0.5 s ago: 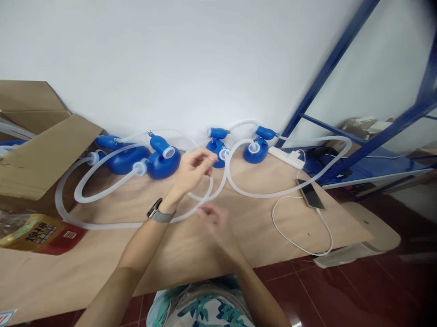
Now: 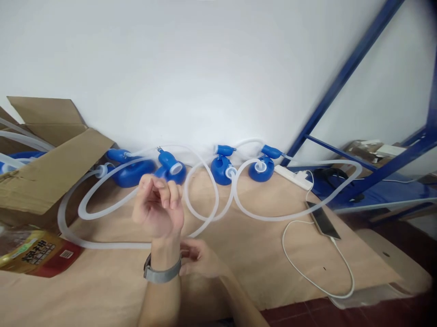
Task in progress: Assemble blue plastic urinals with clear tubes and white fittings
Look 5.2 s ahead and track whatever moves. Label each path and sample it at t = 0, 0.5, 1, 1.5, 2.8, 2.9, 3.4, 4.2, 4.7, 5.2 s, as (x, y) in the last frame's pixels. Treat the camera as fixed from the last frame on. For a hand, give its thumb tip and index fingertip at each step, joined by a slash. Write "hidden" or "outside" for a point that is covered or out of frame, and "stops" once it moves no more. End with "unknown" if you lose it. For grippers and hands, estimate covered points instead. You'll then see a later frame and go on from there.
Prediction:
blue plastic urinal bottle: (262, 169) (262, 169) (262, 169) (262, 169) (262, 169) (262, 169) (262, 169) (238, 219) (241, 215) (242, 213)
blue urinal receiver cup: (272, 152) (272, 152) (272, 152) (272, 152) (272, 152) (272, 152) (273, 151) (259, 193) (265, 193) (266, 192)
clear tube with white cap fitting: (304, 213) (304, 213) (304, 213) (304, 213) (304, 213) (304, 213) (304, 213) (347, 264) (355, 285) (332, 245)
left hand: (150, 175)/(159, 190) (197, 170)/(199, 181) (221, 167)/(224, 176) (219, 184)/(217, 191) (220, 172)/(214, 185) (219, 172)/(214, 184) (205, 239)/(200, 248) (219, 228)/(221, 217) (228, 199)/(226, 201) (189, 185)/(179, 177)
right hand: (176, 276)/(170, 254) (207, 261)/(206, 247) (207, 247)/(205, 239) (218, 271)/(209, 260) (191, 256)/(189, 256) (189, 256)/(191, 258) (269, 172)/(273, 158) (221, 222)/(217, 202) (232, 197)/(224, 194) (231, 199)/(232, 202)

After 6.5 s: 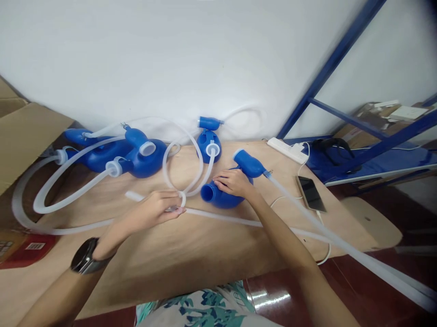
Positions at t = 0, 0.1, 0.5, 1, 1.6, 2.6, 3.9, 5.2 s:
blue plastic urinal bottle: (225, 193) (225, 190) (228, 184) (228, 184) (229, 183) (222, 179) stops
blue urinal receiver cup: (250, 164) (250, 162) (253, 162) (246, 159) (230, 149) (210, 181) (188, 200) (176, 207)
clear tube with white cap fitting: (314, 236) (314, 236) (314, 236) (333, 229) (340, 220) (326, 230) (302, 224) (296, 262)
white plastic ring: (180, 200) (172, 207) (138, 200) (144, 197) (151, 193) stops
translucent white lid with ring: hidden hidden hidden (235, 152) (218, 144) (187, 172) (160, 199) hidden
left hand: (186, 208)/(178, 216) (174, 212)/(170, 219) (138, 198)/(136, 202) (171, 182)/(169, 177) (216, 196)/(220, 183) (185, 187)/(190, 190) (170, 209)/(159, 216) (169, 217)/(155, 195)
right hand: (214, 182)/(212, 184) (215, 178)/(213, 179) (254, 164)/(267, 153) (247, 164)/(254, 158) (227, 158)/(236, 148) (211, 196)/(218, 167) (194, 215)/(193, 184) (206, 197)/(205, 203)

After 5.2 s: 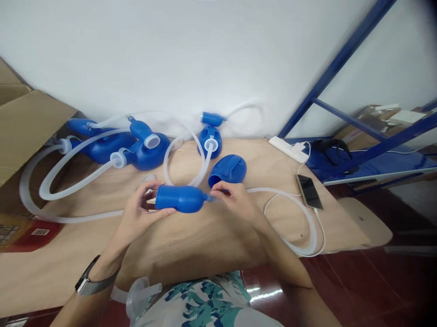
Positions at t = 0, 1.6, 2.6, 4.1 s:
blue plastic urinal bottle: (229, 171) (229, 171) (229, 171) (259, 141)
blue urinal receiver cup: (180, 199) (158, 214) (222, 148) (272, 123)
clear tube with white cap fitting: (297, 251) (321, 223) (282, 211) (282, 211)
left hand: (175, 207)/(161, 186) (168, 212)/(164, 189) (218, 147)/(211, 136) (172, 233)/(179, 214)
right hand: (211, 190)/(210, 195) (242, 190)/(241, 184) (240, 186)/(240, 168) (248, 143)/(256, 133)

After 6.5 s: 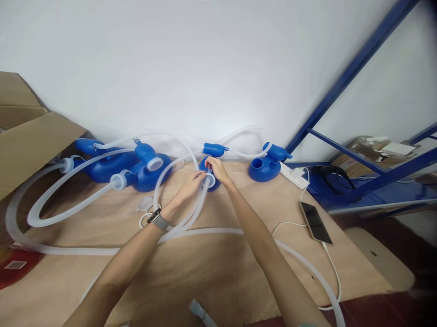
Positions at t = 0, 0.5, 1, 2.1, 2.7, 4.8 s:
clear tube with white cap fitting: (157, 191) (158, 190) (159, 190) (158, 196) (157, 199) (173, 222)
left hand: (208, 175)/(210, 176) (213, 178)/(208, 177) (214, 182)/(205, 177) (213, 185)/(210, 176) (215, 189)/(207, 177) (208, 189)/(205, 187)
right hand: (209, 161)/(205, 166) (212, 164)/(205, 168) (211, 165)/(204, 169) (211, 165)/(205, 169) (210, 166)/(205, 169) (206, 170)/(201, 170)

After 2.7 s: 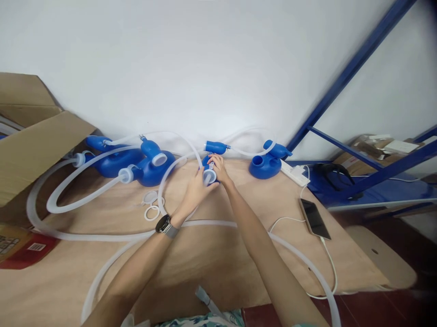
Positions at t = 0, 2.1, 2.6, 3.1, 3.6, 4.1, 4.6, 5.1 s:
blue plastic urinal bottle: (210, 169) (213, 170) (210, 172) (211, 184) stops
blue urinal receiver cup: (216, 147) (216, 147) (216, 147) (221, 156) stops
clear tube with white cap fitting: (161, 191) (180, 205) stops
white plastic ring: hidden (205, 174) (205, 179) hidden hidden hidden (158, 196) (158, 196)
left hand: (216, 182)/(209, 172) (209, 182)/(207, 181) (204, 187)/(198, 191) unknown
right hand: (212, 162)/(206, 164) (208, 166)/(203, 166) (210, 165)/(204, 166) (212, 166)/(211, 158) (212, 163)/(218, 153) stops

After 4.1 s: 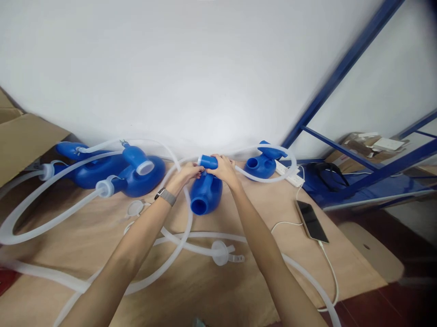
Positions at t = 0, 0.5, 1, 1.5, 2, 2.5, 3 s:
left hand: (206, 166)/(205, 168) (203, 176)/(204, 169) (191, 173)/(193, 161) (202, 169)/(203, 152) stops

